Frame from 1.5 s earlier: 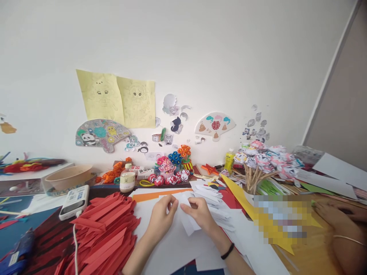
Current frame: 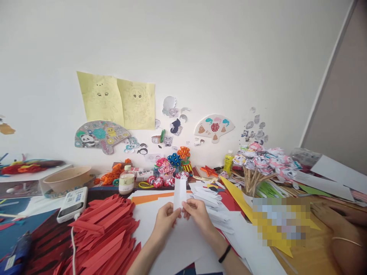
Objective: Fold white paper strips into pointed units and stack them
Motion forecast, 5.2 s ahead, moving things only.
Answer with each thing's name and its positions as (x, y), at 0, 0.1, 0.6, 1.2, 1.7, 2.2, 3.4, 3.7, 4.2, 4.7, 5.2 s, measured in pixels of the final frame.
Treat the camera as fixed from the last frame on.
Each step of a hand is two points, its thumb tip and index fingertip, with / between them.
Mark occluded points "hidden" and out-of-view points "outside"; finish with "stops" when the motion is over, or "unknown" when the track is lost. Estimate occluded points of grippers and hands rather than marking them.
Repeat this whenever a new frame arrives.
white folded paper strip: (180, 195) (180, 196) (179, 195) (182, 190) (184, 193) (185, 194) (187, 194) (187, 195) (184, 201) (181, 213) (179, 213)
left hand: (182, 207)/(178, 213) (181, 211)/(179, 209) (175, 209)/(178, 212) (176, 199)/(175, 198) (175, 198)/(176, 205) (176, 198)/(175, 208) (178, 201)/(177, 211) (180, 204)/(178, 214) (176, 204)/(175, 212) (173, 203)/(174, 203) (172, 203)/(172, 205)
right hand: (182, 201)/(183, 209) (182, 201)/(184, 210) (182, 200)/(184, 211) (180, 200)/(177, 201) (178, 202)/(174, 204) (177, 203)/(175, 208) (180, 203)/(178, 209) (180, 203)/(180, 209) (180, 205)/(179, 209) (178, 208)/(176, 210) (178, 208)/(189, 214)

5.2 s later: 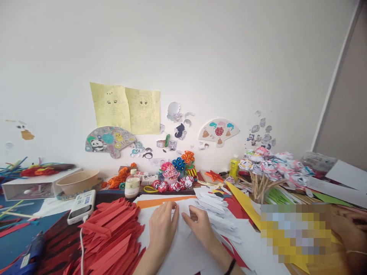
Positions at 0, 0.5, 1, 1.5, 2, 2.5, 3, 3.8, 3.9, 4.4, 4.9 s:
white folded paper strip: (184, 218) (186, 217) (186, 221) (187, 220) (187, 220) (188, 221) (187, 222) stops

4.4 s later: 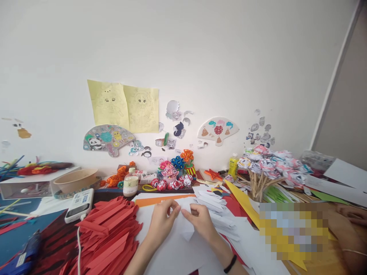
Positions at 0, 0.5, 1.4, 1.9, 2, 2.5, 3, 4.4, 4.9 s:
white folded paper strip: (186, 222) (186, 223) (184, 197) (186, 198) (186, 199) (187, 197) (185, 197) (188, 200) (189, 200)
left hand: (180, 206)/(179, 212) (180, 207)/(179, 212) (180, 202)/(176, 209) (187, 210)/(183, 215) (186, 210)/(182, 215) (184, 211)/(182, 206) (177, 210)/(185, 211) (182, 206)/(180, 213) (181, 205)/(182, 211)
right hand: (183, 210)/(196, 216) (184, 209)/(194, 216) (185, 205)/(183, 208) (186, 204)/(186, 213) (186, 204)/(187, 213) (190, 201)/(189, 213) (189, 201)/(188, 212) (183, 209)/(182, 211) (184, 209)/(185, 214)

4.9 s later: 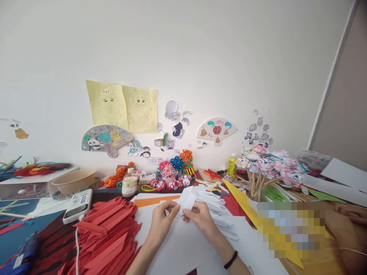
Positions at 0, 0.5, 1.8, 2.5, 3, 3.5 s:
white folded paper strip: (187, 200) (187, 199) (183, 203) (181, 206) stops
left hand: (180, 205)/(180, 211) (181, 206)/(181, 217) (172, 206)/(172, 211) (175, 206)/(173, 208) (175, 203)/(175, 211) (174, 204)/(172, 213)
right hand: (182, 209)/(183, 213) (184, 207)/(184, 211) (193, 197)/(191, 201) (189, 203)/(187, 204) stops

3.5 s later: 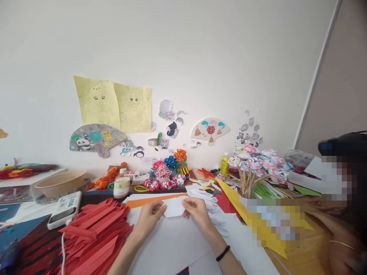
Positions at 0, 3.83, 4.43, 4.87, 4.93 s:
white folded paper strip: (175, 207) (173, 228) stops
left hand: (168, 204)/(165, 213) (163, 230)/(169, 228) (168, 230)/(171, 232) stops
right hand: (182, 200)/(181, 205) (178, 224)/(177, 228) (180, 227)/(181, 232) stops

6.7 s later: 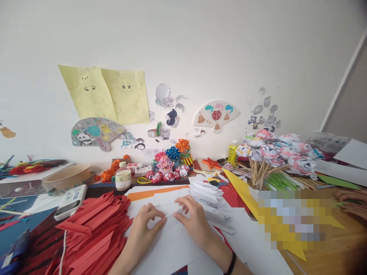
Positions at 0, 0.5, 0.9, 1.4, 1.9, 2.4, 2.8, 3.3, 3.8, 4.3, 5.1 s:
white folded paper strip: (170, 214) (169, 214) (170, 229) (170, 229) (170, 229) (171, 232) (169, 234) stops
left hand: (166, 217)/(164, 222) (166, 218)/(165, 215) (159, 231)/(160, 232) (160, 228)/(163, 227) (161, 226)/(164, 232) (166, 230)/(169, 231) (166, 233)/(164, 240) (164, 235)/(161, 244) (160, 227)/(159, 233) (161, 228)/(158, 236) (159, 229)/(159, 236)
right hand: (175, 214)/(177, 204) (172, 221)/(181, 227) (178, 230)/(181, 228) (180, 227)/(178, 225) (178, 224)/(174, 226) (177, 224)/(177, 231) (175, 228)/(175, 233) (175, 228)/(179, 235) stops

